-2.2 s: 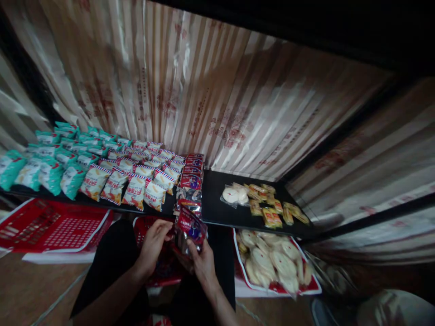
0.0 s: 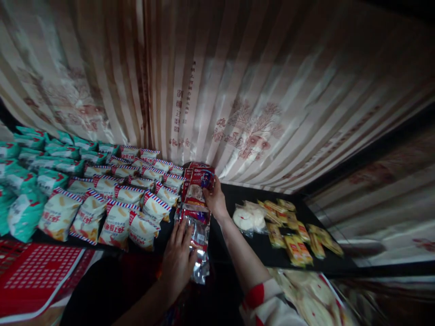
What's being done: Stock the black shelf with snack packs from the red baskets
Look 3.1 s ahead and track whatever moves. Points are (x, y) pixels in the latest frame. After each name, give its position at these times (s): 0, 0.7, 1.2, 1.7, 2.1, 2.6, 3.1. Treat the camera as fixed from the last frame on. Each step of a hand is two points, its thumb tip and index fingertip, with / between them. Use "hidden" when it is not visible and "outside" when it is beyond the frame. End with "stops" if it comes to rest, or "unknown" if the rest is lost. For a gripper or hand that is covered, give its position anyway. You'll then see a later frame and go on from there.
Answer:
red and silver snack pack: (199, 188) (198, 179) stops
right hand: (206, 189)/(213, 176) (201, 179)/(202, 173) (186, 180)/(191, 171) (189, 182)/(189, 174) (187, 177)/(190, 170) (209, 188)/(208, 182) (214, 225)/(202, 222)

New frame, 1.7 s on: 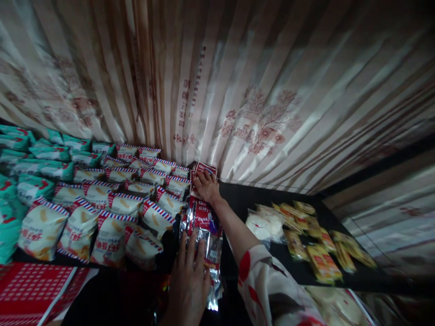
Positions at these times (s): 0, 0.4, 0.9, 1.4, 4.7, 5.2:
right hand: (194, 184)/(194, 175) (192, 179)/(195, 171) (220, 194)/(217, 186) (227, 239)/(211, 233) (168, 315)/(165, 306) unknown

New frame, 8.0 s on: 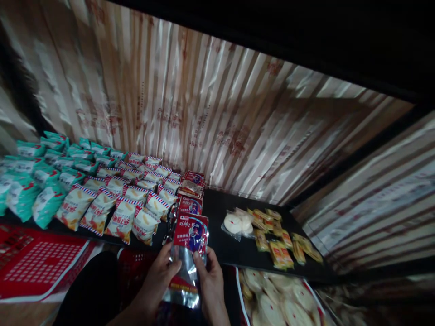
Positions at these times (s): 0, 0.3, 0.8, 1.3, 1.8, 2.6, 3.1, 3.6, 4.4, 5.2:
red and silver snack pack: (187, 258) (193, 220) (192, 196) (192, 186) stops
left hand: (183, 259)/(181, 244) (188, 242)/(180, 227) (190, 216)/(186, 209) (187, 213)/(184, 207) (187, 213)/(185, 206) (190, 213)/(189, 208) (187, 221)/(192, 208) (188, 225)/(191, 213) (148, 303)/(161, 296) (151, 321)/(153, 320)
right hand: (197, 253)/(196, 250) (203, 214)/(205, 208) (201, 194)/(201, 189) (196, 192)/(196, 187) (184, 186)/(184, 181) (185, 188)/(185, 183) (184, 188)/(184, 183) (183, 187)/(185, 181) (150, 285)/(142, 285) (168, 300)/(163, 294)

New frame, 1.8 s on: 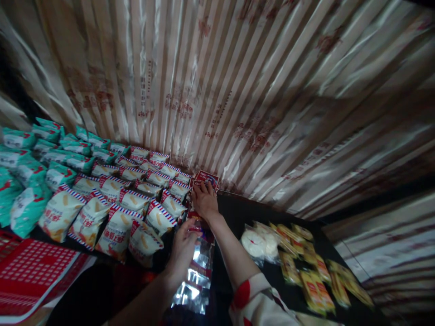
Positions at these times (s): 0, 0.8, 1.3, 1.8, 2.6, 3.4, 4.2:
left hand: (197, 232)/(194, 220) (201, 234)/(200, 224) (197, 242)/(203, 225) (198, 247)/(202, 229) outside outside unknown
right hand: (194, 192)/(194, 186) (194, 194)/(195, 187) (194, 194)/(194, 187) (192, 193)/(195, 185) outside outside/(163, 319) (163, 320)/(155, 320)

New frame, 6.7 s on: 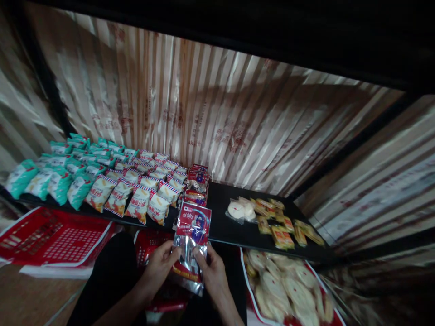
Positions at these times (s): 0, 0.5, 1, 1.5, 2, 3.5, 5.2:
red and silver snack pack: (190, 246) (201, 213) (197, 197) (197, 186) (198, 183) (197, 178) (196, 178)
left hand: (184, 249)/(184, 248) (194, 230)/(197, 217) (195, 210)/(200, 202) (194, 206)/(199, 200) (193, 208)/(197, 200) (190, 207)/(193, 198) (163, 292)/(168, 290)
right hand: (195, 250)/(192, 247) (207, 213)/(207, 210) (204, 198)/(208, 193) (196, 184)/(195, 179) (189, 181)/(189, 177) (190, 177)/(190, 175) (172, 290)/(167, 287)

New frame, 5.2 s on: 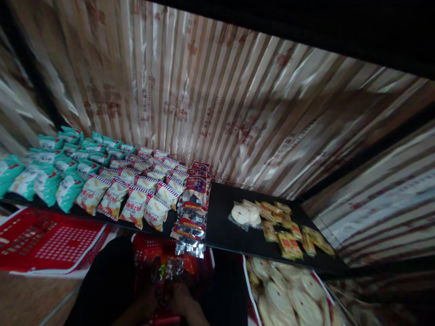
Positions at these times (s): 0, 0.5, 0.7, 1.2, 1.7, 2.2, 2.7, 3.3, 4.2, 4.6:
red and silver snack pack: hidden hidden hidden hidden (172, 279) (182, 282) (186, 276) (204, 216) (196, 197) (196, 194)
right hand: (170, 299)/(164, 294) (173, 296)/(170, 294) (172, 286)/(168, 284) (171, 280)/(164, 271) (167, 289)/(166, 282) (185, 285)/(182, 276) (200, 267)/(197, 260) (213, 208)/(217, 199) (203, 197)/(203, 190) (193, 195)/(195, 188)

